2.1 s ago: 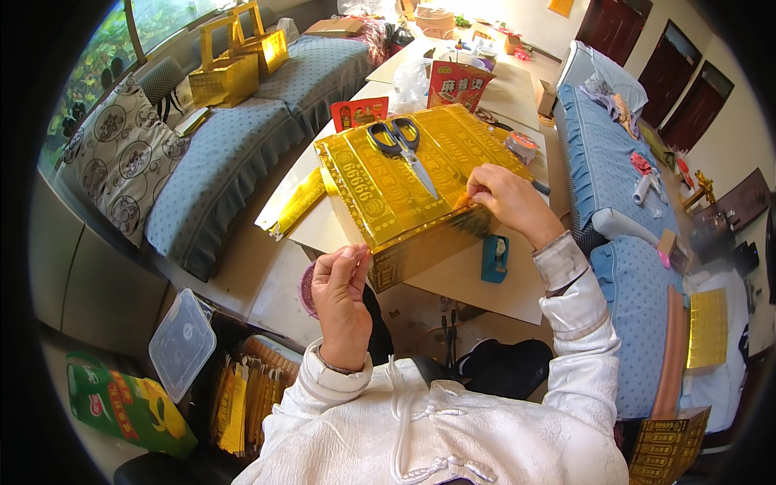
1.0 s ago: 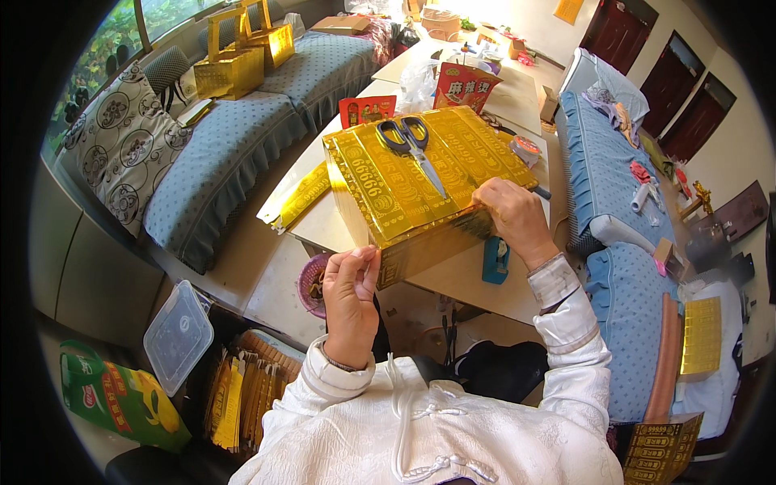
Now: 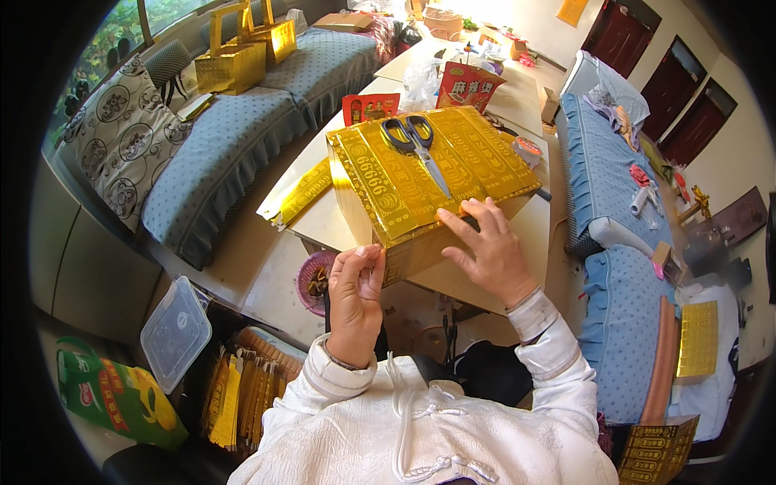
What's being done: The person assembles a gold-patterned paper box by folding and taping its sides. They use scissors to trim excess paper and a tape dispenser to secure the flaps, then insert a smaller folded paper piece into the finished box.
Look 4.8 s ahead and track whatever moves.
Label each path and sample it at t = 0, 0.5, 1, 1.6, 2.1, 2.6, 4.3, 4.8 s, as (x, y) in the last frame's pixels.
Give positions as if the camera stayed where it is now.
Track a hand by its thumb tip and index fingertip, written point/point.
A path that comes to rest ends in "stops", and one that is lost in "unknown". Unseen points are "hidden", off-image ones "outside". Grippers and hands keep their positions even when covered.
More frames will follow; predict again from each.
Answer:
right hand: (444, 252)/(443, 212) (430, 263)/(427, 216) (423, 261)/(420, 218) (420, 234)/(424, 222) (422, 226)/(431, 225) (424, 223)/(432, 220) (411, 262)/(400, 230) (484, 220)/(492, 193)

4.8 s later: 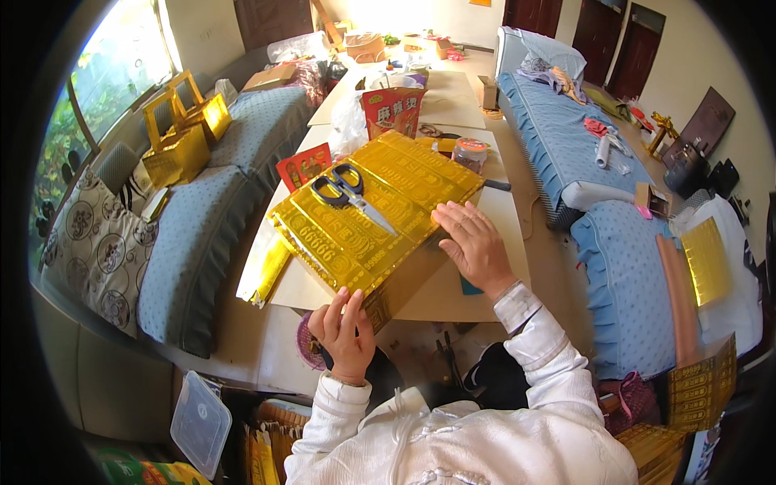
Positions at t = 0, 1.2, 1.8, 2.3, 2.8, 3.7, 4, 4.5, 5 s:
black-handled scissors: (354, 198) (351, 197) (517, 234) (502, 266) stops
blue tape dispenser: (468, 285) (468, 285) (468, 285) (468, 285) (468, 285) (468, 268) (469, 267) (471, 267) (463, 270)
clear tape strip: hidden hidden hidden hidden hidden (481, 310) (489, 350) (492, 346) (411, 215)
left hand: (358, 311)/(358, 293) (363, 304)/(366, 289) (323, 301)/(329, 289) (359, 274)/(363, 245) (407, 313)/(415, 300) (462, 279)/(474, 283) (467, 278)/(474, 284) (484, 278)/(487, 280) (364, 124)/(365, 124)
right hand: (438, 243)/(438, 213) (372, 219)/(388, 217) (535, 262)/(532, 265) (506, 283)/(506, 284) (479, 279)/(483, 273) (488, 323)/(488, 326) (500, 383)/(502, 385) (499, 390)/(503, 391) (455, 284)/(458, 286)

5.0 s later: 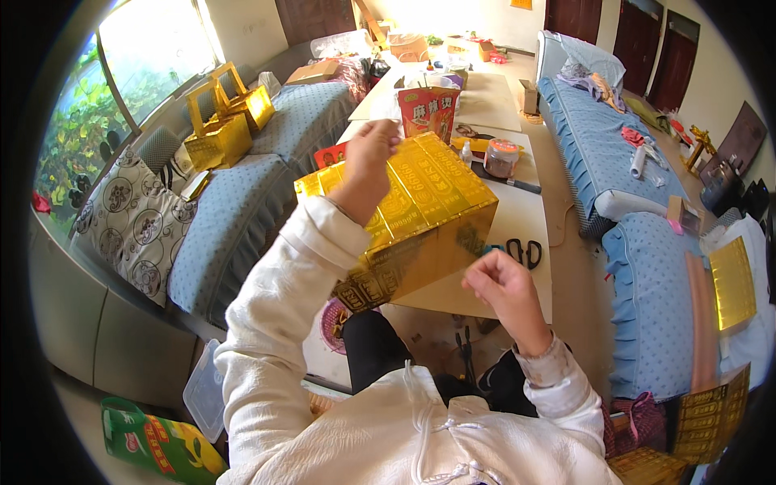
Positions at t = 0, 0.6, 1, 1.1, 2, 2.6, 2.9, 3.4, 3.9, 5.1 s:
clear tape strip: (432, 206) (403, 191) (405, 192) (405, 192) (405, 194) (404, 193) (404, 195) (396, 196) (391, 201) hidden
left hand: (394, 120)/(395, 121) (374, 137)/(375, 139) (383, 144)/(383, 148) (382, 143)/(382, 147) (381, 147)/(381, 156) (378, 151)/(377, 156) (380, 152)/(378, 156) (369, 154)/(367, 152) (381, 159)/(381, 145) (328, 294)/(334, 276)
right hand: (469, 274)/(472, 277) (427, 230)/(436, 226) (427, 230)/(438, 228) (426, 230)/(437, 228) (428, 236)/(436, 232) (426, 236)/(436, 233) (426, 236)/(437, 233) (424, 239)/(438, 231) (378, 221)/(391, 184) (478, 241)/(488, 217)

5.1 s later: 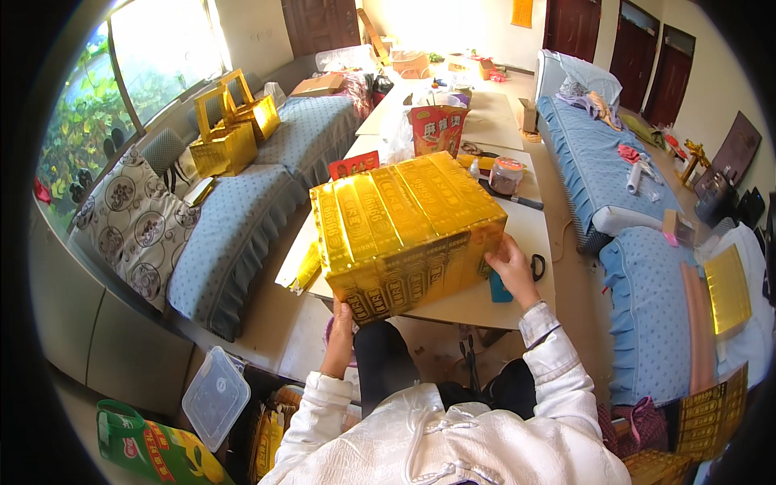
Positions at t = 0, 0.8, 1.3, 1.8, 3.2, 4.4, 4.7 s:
large gold-patterned paper box: (409, 233) (404, 284) (408, 272) (410, 270) (406, 245) (429, 239) (429, 239)
left hand: (340, 303)/(345, 286) (286, 205)/(315, 213) (307, 214)/(333, 217) (292, 269)/(315, 259) (339, 300)/(320, 289) (377, 307)/(351, 291) (314, 358)/(306, 348)
right hand: (486, 253)/(495, 231) (508, 173)/(483, 182) (500, 196)/(483, 204) (507, 251)/(510, 243) (500, 278)/(512, 261) (517, 307)/(516, 295) (525, 327)/(522, 319)

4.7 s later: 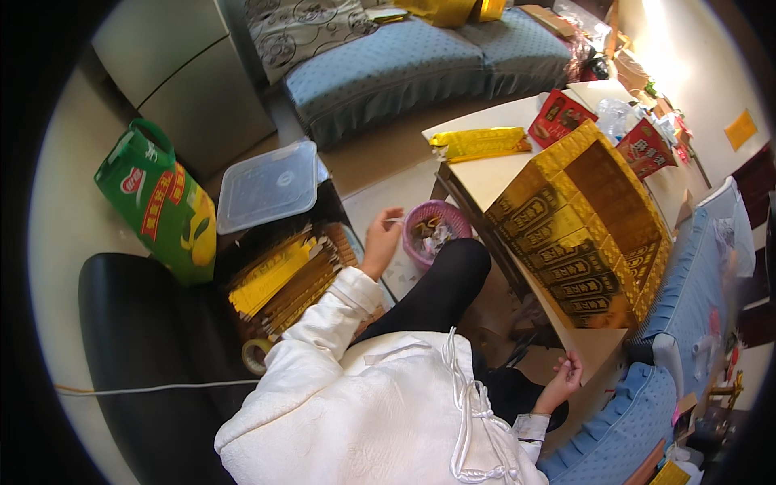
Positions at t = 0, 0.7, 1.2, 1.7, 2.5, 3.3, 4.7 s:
folded gold paper sleeve: (269, 279) (269, 279) (269, 279) (297, 254) (293, 250) (665, 361) (638, 331)
flat gold paper strip: hidden hidden hidden hidden hidden (541, 297) (627, 352)
left hand: (400, 224)/(401, 209) (417, 195)/(415, 178) (277, 253)/(267, 239) (280, 250)/(272, 241) (255, 256)/(259, 240) (556, 371)/(577, 285) (606, 301)/(621, 303)
right hand: (567, 361)/(570, 352) (541, 366)/(540, 360) (528, 329)/(525, 324) (543, 344)/(540, 337) (544, 338)/(543, 329) (470, 361)/(542, 311) (605, 368)/(625, 366)

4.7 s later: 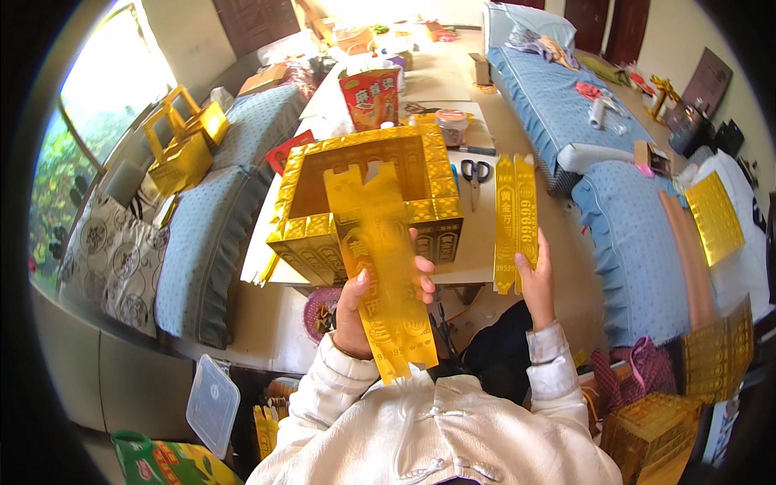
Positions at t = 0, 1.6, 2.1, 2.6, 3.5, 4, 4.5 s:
folded gold paper sleeve: (382, 269) (371, 329) (383, 334) (337, 262) (300, 297) (319, 335) (321, 327)
flat gold paper strip: (515, 222) (471, 253) stops
left hand: (361, 272)/(414, 234) (369, 349)/(417, 313) (391, 371)/(412, 332) (349, 270)/(350, 248) (293, 261)/(302, 249) (341, 314)/(335, 275) (357, 316)/(340, 285)
right hand: (516, 252)/(533, 227) (423, 312)/(410, 288) (423, 338)/(407, 333) (374, 313)/(368, 247) (367, 353)/(367, 349) (368, 369)/(359, 352) (342, 294)/(336, 281)

